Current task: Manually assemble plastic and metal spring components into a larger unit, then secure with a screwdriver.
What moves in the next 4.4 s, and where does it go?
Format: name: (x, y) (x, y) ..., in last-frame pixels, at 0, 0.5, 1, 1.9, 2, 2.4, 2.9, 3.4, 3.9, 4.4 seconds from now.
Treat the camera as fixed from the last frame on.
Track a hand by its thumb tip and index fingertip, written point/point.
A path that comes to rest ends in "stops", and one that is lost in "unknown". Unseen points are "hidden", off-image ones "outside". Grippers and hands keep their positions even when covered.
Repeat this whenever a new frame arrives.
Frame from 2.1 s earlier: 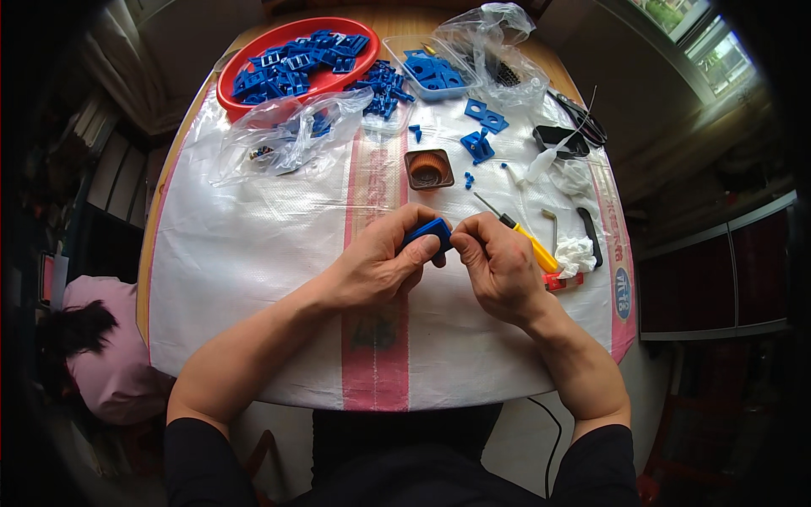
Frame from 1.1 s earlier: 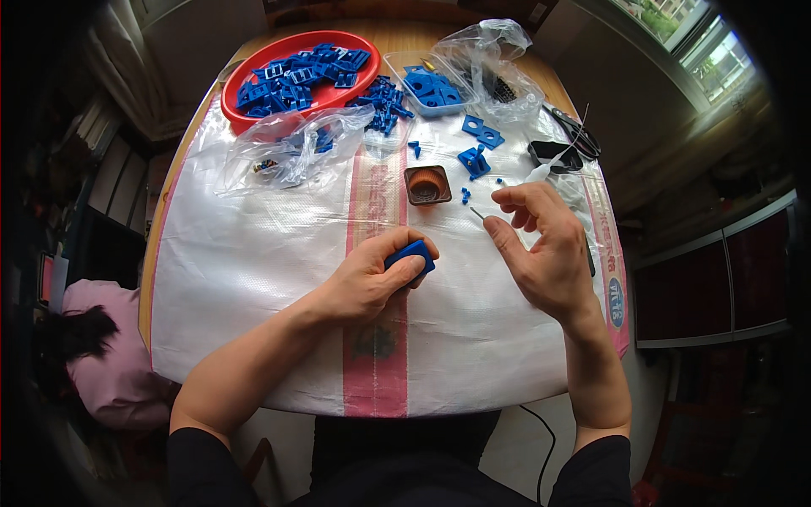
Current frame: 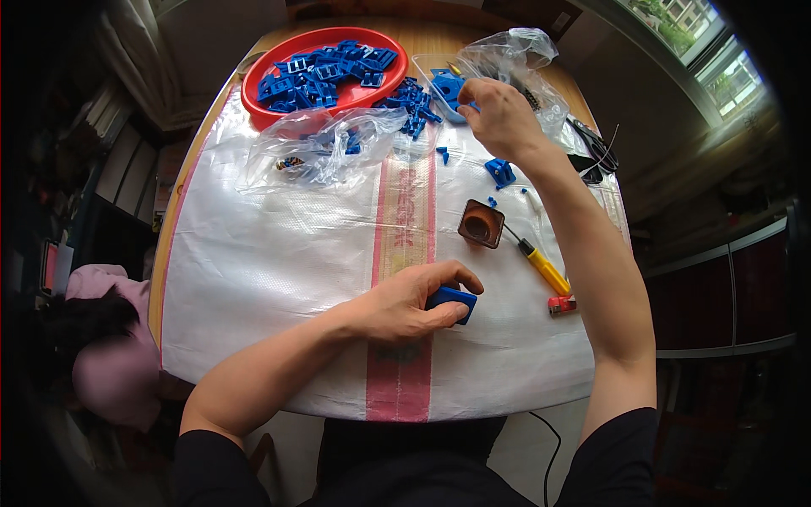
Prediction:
blue plastic bracket: (454, 303) (452, 282) (448, 261) (461, 273) (465, 273) (461, 271) (449, 261) stops
small blue plastic lever: hidden hidden (481, 182) (482, 249) (485, 244) (500, 262) (484, 255) (471, 276) (460, 271) (461, 273)
left hand: (469, 309)/(478, 298) (459, 286)/(474, 274) (443, 264)/(472, 238) (471, 296)/(474, 242) (474, 286)/(477, 245) (457, 288)/(468, 247) (453, 281)/(457, 232) (453, 278)/(450, 232) (449, 278)/(454, 233) (449, 284)/(454, 239)
right hand: (457, 110)/(462, 104) (414, 115)/(416, 108) (482, 198)/(476, 189) (481, 265)/(480, 267) (482, 263)/(482, 261) (489, 268)/(495, 242) (480, 268)/(483, 246) (470, 287)/(480, 273) stops

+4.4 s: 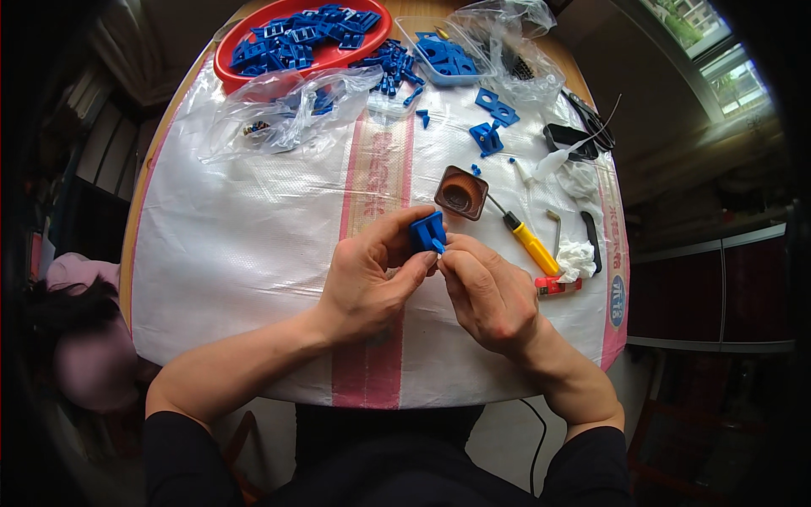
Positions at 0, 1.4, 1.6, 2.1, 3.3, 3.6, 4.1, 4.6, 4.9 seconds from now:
blue plastic bracket: (428, 232) (422, 221) (425, 219) (437, 274) (434, 286) (436, 261) (415, 241) (422, 249) (422, 248)
small blue plastic lever: (438, 247) (400, 200) (405, 200) (423, 260) hidden hidden (391, 214) (392, 232) (394, 245)
small brass screw: hidden hidden hidden hidden hidden hidden (451, 211) (427, 252) (426, 256)
left hand: (426, 258)/(433, 209) (407, 223)/(412, 202) (409, 218)/(414, 199) (431, 280)/(438, 263) (427, 289)/(437, 275) (423, 255)/(430, 244) (398, 225)/(409, 216) (403, 248)/(406, 233) (408, 257)/(409, 240)
right hand: (446, 265)/(453, 247) (509, 235)/(535, 213) (583, 212)/(597, 198) (310, 94)/(283, 99) (282, 122)/(279, 118) (285, 87)/(291, 78) (457, 241)/(458, 220) (439, 268)/(442, 256) (433, 272)/(438, 259)

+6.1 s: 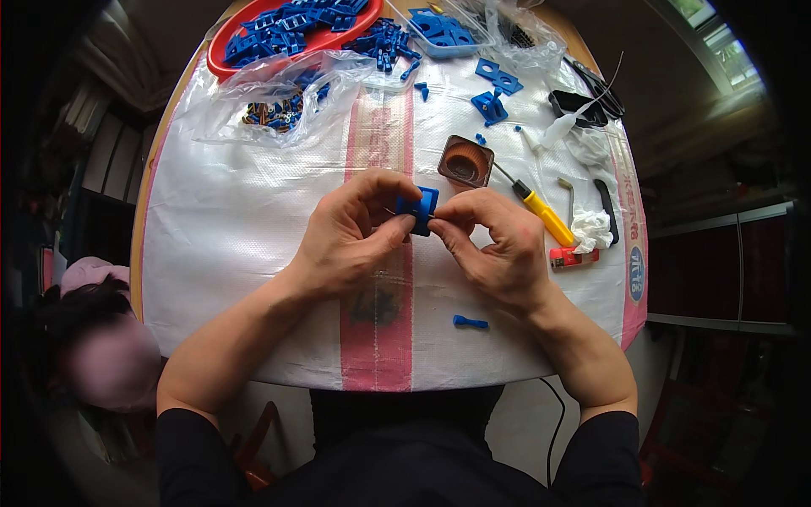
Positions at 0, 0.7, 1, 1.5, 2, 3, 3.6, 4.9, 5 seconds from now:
blue plastic bracket: (421, 210) (416, 222) (415, 222) (411, 223) (405, 225) (405, 237) stops
small blue plastic lever: (470, 322) (470, 322) (441, 286) (393, 227) (396, 199) (410, 222) hidden (410, 210) (410, 209)
small brass screw: (431, 217) (432, 223) (431, 223) (431, 224) (419, 230) (417, 241) stops
left hand: (407, 222)/(420, 190) (416, 327)/(439, 302) (456, 335)/(460, 321) (390, 210)/(391, 200) (397, 210)/(411, 200) (394, 222)/(411, 205) (394, 226)/(411, 209) (394, 229)/(408, 220) (395, 228)/(408, 219)
right hand: (436, 226)/(443, 213) (444, 228)/(442, 218) (445, 223)/(441, 215) (436, 234)/(439, 226) (424, 242)/(440, 235) (420, 254)/(426, 235) (424, 256)/(427, 233) (422, 250)/(424, 231) (423, 249)/(424, 230)

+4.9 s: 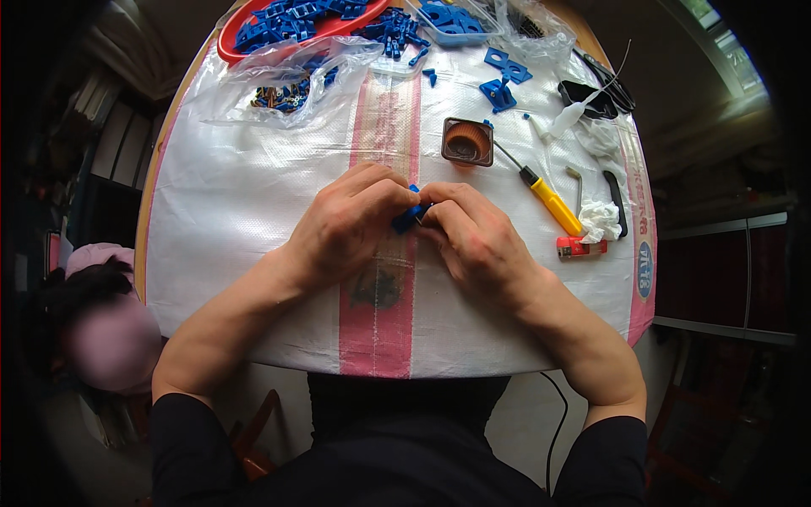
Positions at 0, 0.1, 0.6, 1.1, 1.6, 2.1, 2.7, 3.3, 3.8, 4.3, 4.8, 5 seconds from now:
blue plastic bracket: (407, 215) (407, 216) (406, 214) (406, 218) (407, 219) (402, 219) (401, 208) (423, 187) (430, 194) stops
small blue plastic lever: (413, 190) (413, 190) (411, 190) (412, 191) hidden hidden hidden hidden (419, 215) (412, 215) stops
left hand: (397, 211)/(411, 201) (398, 210)/(411, 200) (390, 211)/(404, 200) (393, 216)/(404, 203) (395, 218)/(412, 193) (399, 248)/(419, 190) (402, 228)/(413, 173) (430, 215)/(424, 164) (347, 113)/(361, 98) (295, 104)/(297, 97) (279, 105)/(289, 93) (286, 102)/(294, 96)
right hand: (426, 234)/(428, 214) (427, 232)/(428, 212) (429, 229)/(427, 211) (427, 234)/(428, 215) (423, 231)/(427, 210) (430, 226)/(425, 204) (422, 222)/(423, 192) (435, 201)/(425, 175) (447, 202)/(438, 178) (440, 206)/(432, 183) stops

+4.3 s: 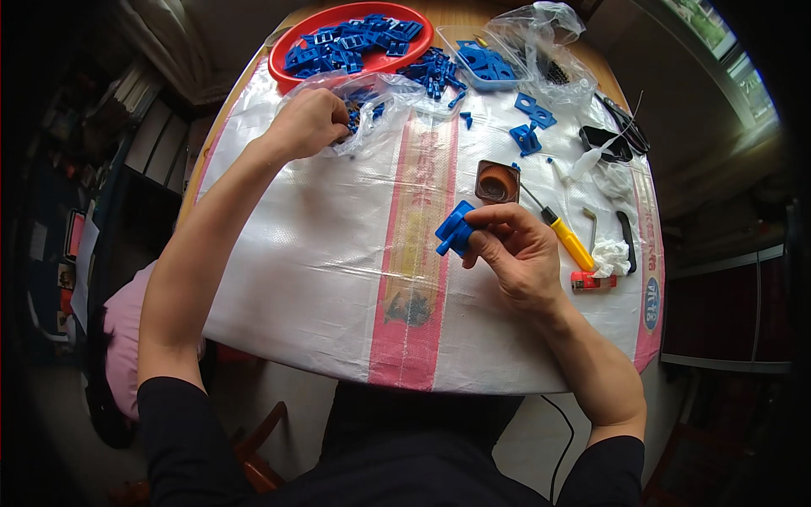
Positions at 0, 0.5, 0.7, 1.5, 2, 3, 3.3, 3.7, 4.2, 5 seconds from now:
blue plastic bracket: (457, 227) (458, 229) (458, 228) (464, 221) (469, 220) (465, 218) (459, 217) (444, 196) (435, 184) (426, 180)
small blue plastic lever: (446, 245) (446, 245) (445, 245) (448, 241) (449, 240) (445, 234) (439, 232) (416, 202) (411, 193) hidden
yellow-handled screwdriver: (564, 233) (564, 233) (564, 233) (564, 233) (564, 233) (564, 233) (564, 233) (564, 233) (580, 229) (492, 240)
left hand: (341, 132)/(343, 125) (327, 131)/(336, 121) (333, 129)/(340, 124) (360, 96)/(364, 92) (446, 209)/(454, 199) (465, 246)/(459, 204) (458, 241)/(455, 204) (436, 207)/(434, 182) (431, 194)/(425, 172) (422, 183)/(417, 173)
right hand: (471, 238)/(465, 218) (472, 238)/(466, 217) (471, 240)/(466, 217) (476, 238)/(475, 207) (479, 237)/(484, 197) (471, 241)/(477, 206) (472, 239)/(474, 211) (533, 219)/(552, 183) (574, 231)/(587, 222) (491, 256)/(502, 237)

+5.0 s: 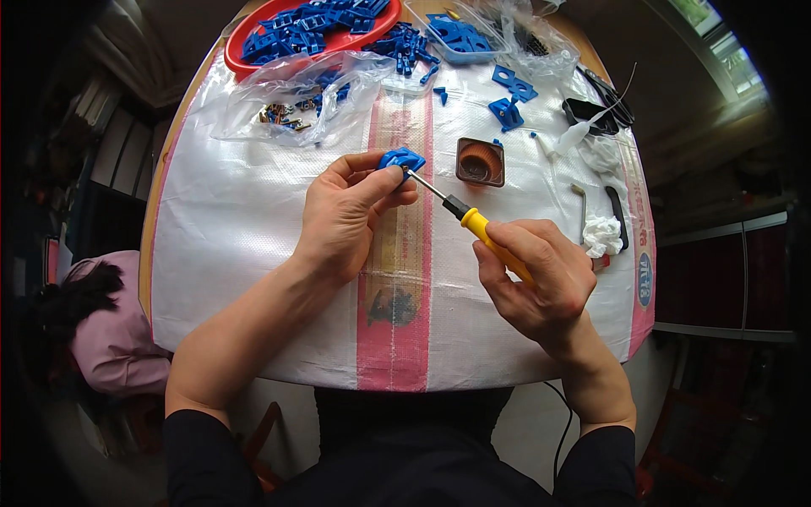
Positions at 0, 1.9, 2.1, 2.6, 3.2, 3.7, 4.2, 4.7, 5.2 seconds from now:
small blue plastic lever: hidden (369, 171) (370, 171) (370, 172) (378, 176) (389, 177) (395, 179) (395, 177) (401, 184)
yellow-handled screwdriver: (482, 227) (481, 208) (478, 211) (477, 204) (496, 196) (503, 187) (508, 187) (513, 189) (522, 189)
left hand: (397, 167)/(390, 156) (391, 168)/(377, 151) (390, 167)/(377, 150) (393, 166)/(378, 145) (377, 153)/(379, 143) (376, 156)/(383, 143) (383, 161)/(388, 145) (382, 160)/(387, 138) (395, 166)/(399, 128)
right hand: (481, 244)/(494, 224) (490, 230)/(512, 217) (487, 236)/(507, 227) (495, 216)/(503, 222) (504, 213)/(517, 203) (536, 195)/(529, 210) (537, 183)/(523, 201) (544, 189)/(523, 207) (534, 203)/(542, 202)

